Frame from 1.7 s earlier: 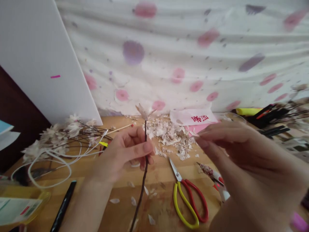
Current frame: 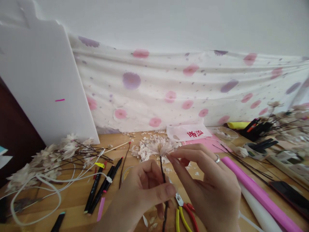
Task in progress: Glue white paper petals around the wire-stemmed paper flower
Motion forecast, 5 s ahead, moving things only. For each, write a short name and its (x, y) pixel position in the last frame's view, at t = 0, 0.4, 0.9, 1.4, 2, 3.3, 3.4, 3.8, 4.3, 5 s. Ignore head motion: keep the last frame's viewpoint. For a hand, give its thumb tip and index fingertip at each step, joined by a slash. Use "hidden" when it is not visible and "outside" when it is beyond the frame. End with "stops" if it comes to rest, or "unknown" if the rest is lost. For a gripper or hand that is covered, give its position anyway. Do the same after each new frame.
wire-stemmed white paper flower: (160, 151) (160, 150) (161, 151) (162, 151) (150, 161) (158, 174) (158, 174) (160, 174) (162, 169) (164, 167)
left hand: (183, 186)/(161, 185) (182, 187)/(162, 187) (183, 188)/(163, 188) (184, 189)/(165, 188) (154, 161)/(151, 165) (147, 156)/(151, 167) (146, 156)/(151, 166) (149, 158)/(153, 167) (149, 156)/(152, 168) (153, 156)/(154, 167)
right hand: (175, 155)/(171, 158) (176, 155)/(173, 157) (174, 155)/(174, 154) (176, 153)/(177, 151) (187, 148)/(173, 158) (178, 154)/(173, 155) (179, 153)/(173, 154) (181, 149)/(175, 148) (177, 155)/(175, 149) (178, 151)/(175, 147)

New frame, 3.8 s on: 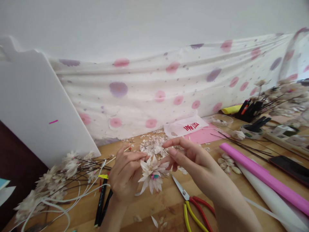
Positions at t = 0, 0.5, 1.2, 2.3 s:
wire-stemmed white paper flower: (154, 174) (157, 168) (159, 167) (154, 163)
left hand: (141, 161)/(147, 169) (143, 159)/(148, 169) (148, 158)/(150, 169) (140, 158)/(147, 165)
right hand: (167, 147)/(163, 147) (165, 153)/(165, 147) (166, 149)/(164, 145) (178, 144)/(179, 138)

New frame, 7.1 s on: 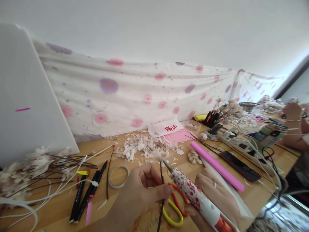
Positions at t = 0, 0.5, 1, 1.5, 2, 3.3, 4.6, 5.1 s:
wire-stemmed white paper flower: (160, 157) (160, 156) (160, 156) (149, 148) (135, 140) (107, 132) (119, 135) (136, 139)
white and red hot glue gun: (198, 198) (197, 197) (197, 197) (192, 179) (197, 176) (205, 179) stops
white paper petal: hidden hidden hidden hidden hidden hidden (137, 154) (143, 142)
left hand: (181, 197)/(162, 186) (177, 188)/(161, 185) (182, 195)/(164, 187) (164, 180)/(148, 174) (147, 165)/(134, 161) (114, 149)/(110, 151) (132, 157)/(121, 160) (147, 164)/(138, 161)
right hand: (177, 197)/(191, 204) (176, 196)/(191, 204) (176, 197)/(190, 203) (181, 178)/(191, 188) (194, 179)/(199, 189) (160, 221)/(159, 226) (144, 151)/(140, 156) (149, 140)/(148, 140)

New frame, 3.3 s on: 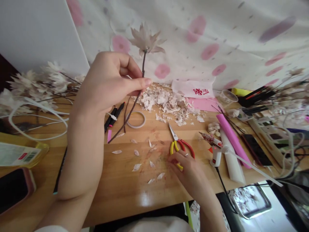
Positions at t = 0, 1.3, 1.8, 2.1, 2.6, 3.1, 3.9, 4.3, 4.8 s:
wire-stemmed white paper flower: (146, 44) (180, 46) (197, 71) (196, 78) (200, 78) (196, 81) (194, 85) (199, 82) (205, 75)
white paper petal: hidden (225, 86) (221, 75) (215, 75) (215, 76) (216, 78) hidden hidden hidden
left hand: (149, 82)/(144, 82) (203, 90)/(167, 95) (215, 113)/(191, 106) (209, 124)/(189, 110) (219, 122)/(195, 111) (213, 122)/(187, 113) (207, 121)/(182, 115) (217, 117)/(189, 115) (226, 108)/(195, 111)
right hand: (169, 163)/(168, 165) (234, 85)/(241, 89) (229, 76)/(235, 72) (223, 78)/(233, 73) (222, 80)/(232, 71) (218, 82)/(236, 63) (220, 81)/(245, 55) (224, 80)/(254, 52) (227, 76)/(237, 74)

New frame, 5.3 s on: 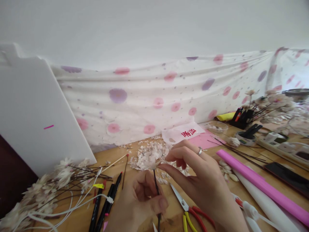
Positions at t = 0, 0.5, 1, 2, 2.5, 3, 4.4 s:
wire-stemmed white paper flower: (153, 163) (147, 169) (144, 180) (145, 179) (138, 169) (142, 182) (148, 185)
left hand: (174, 204)/(159, 198) (154, 176)/(149, 180) (138, 170)/(139, 180) (140, 169)/(141, 176) (130, 166)/(130, 176) (138, 170)/(136, 181) (144, 173)/(143, 182)
right hand: (161, 163)/(169, 165) (166, 162)/(172, 162) (160, 159)/(157, 168) (157, 155)/(166, 182) unknown

